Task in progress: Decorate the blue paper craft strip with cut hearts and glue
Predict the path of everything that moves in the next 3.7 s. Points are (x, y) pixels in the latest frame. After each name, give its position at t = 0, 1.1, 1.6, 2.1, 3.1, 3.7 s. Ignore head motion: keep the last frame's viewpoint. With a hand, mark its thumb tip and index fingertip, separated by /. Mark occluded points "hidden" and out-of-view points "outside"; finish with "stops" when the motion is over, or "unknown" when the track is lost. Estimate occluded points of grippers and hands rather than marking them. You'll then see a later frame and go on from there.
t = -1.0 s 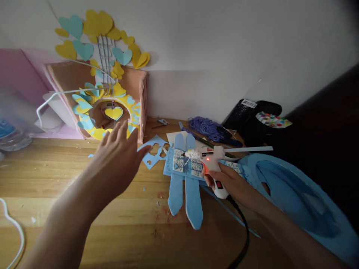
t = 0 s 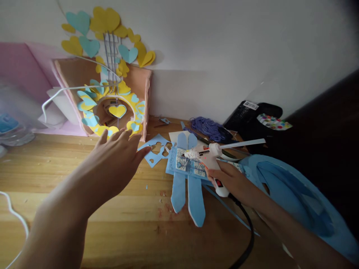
white hot glue gun: (210, 158) (209, 160) (211, 163) (224, 168) (5, 174) (2, 179)
right hand: (207, 168)/(214, 180) (207, 171)/(216, 184) (209, 174)/(214, 186) (211, 180)/(217, 193) (81, 162)/(85, 156) (81, 162)/(86, 159)

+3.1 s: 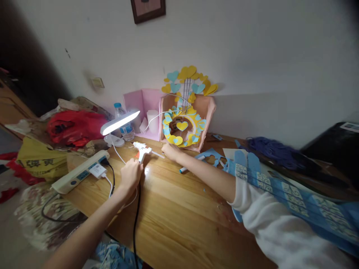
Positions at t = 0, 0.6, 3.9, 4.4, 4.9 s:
right hand: (161, 155)/(162, 152) (161, 155)/(162, 154) (245, 168)/(245, 168) (246, 169)/(246, 170) (245, 169)/(245, 171)

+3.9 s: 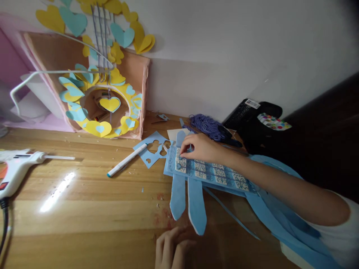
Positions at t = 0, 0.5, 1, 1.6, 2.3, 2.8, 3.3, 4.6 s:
blue paper guitar: (250, 184) (250, 184) (250, 184) (248, 183) (247, 185) (247, 185) (247, 185) (311, 191)
right hand: (183, 155)/(182, 155) (183, 157)/(183, 158) (182, 156)/(183, 158) (183, 155)/(183, 158) (189, 158)/(190, 159) (188, 155)/(188, 158) (184, 157)/(181, 159) (316, 193)/(296, 187)

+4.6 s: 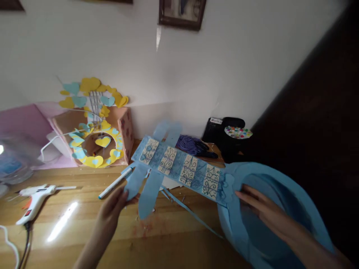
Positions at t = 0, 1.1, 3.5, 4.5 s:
blue paper guitar: (224, 188) (166, 187) (163, 200) (157, 198)
left hand: (132, 189)/(133, 186) (172, 172)/(164, 174) (183, 176)/(179, 175) unknown
right hand: (235, 190)/(230, 188) (158, 244)/(150, 231) (238, 185)/(230, 186) (232, 183)/(227, 181)

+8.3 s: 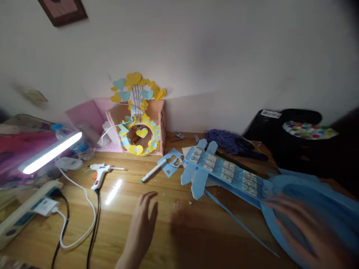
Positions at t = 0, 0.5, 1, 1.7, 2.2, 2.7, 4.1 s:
white marker pen: (154, 170) (156, 167) (189, 205) hidden hidden outside (177, 203)
white marker cap: hidden hidden (177, 224) (156, 235) (157, 156) hidden (156, 158)
blue paper scrap with heart cutouts: (172, 162) (172, 162) (172, 162) (172, 162) (172, 162) (171, 161) (171, 226)
left hand: (158, 203)/(160, 195) (146, 178)/(148, 179) (180, 228)/(183, 230) (161, 225)/(157, 240) (158, 160)/(156, 158) (163, 164)/(159, 161) (162, 237)/(166, 221)
right hand: (283, 215)/(272, 198) (217, 211)/(212, 208) (186, 213)/(178, 208) unknown

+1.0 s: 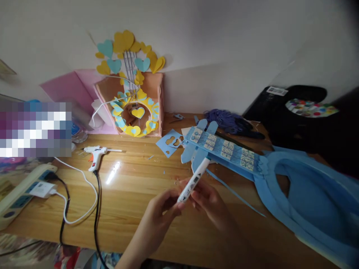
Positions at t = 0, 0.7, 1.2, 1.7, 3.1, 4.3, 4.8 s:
white marker pen: (194, 181) hidden hidden (286, 231) (178, 180) stops
white marker cap: (182, 199) (160, 209) (156, 137) hidden (154, 139) stops
blue paper scrap with heart cutouts: (171, 143) (171, 143) (171, 143) (170, 142) (173, 200) stops
left hand: (185, 201)/(186, 203) (164, 200)/(161, 213) (157, 141)/(155, 139) (161, 145)/(157, 142) (165, 209)/(168, 196) (165, 208)/(169, 195) (165, 209)/(170, 195)

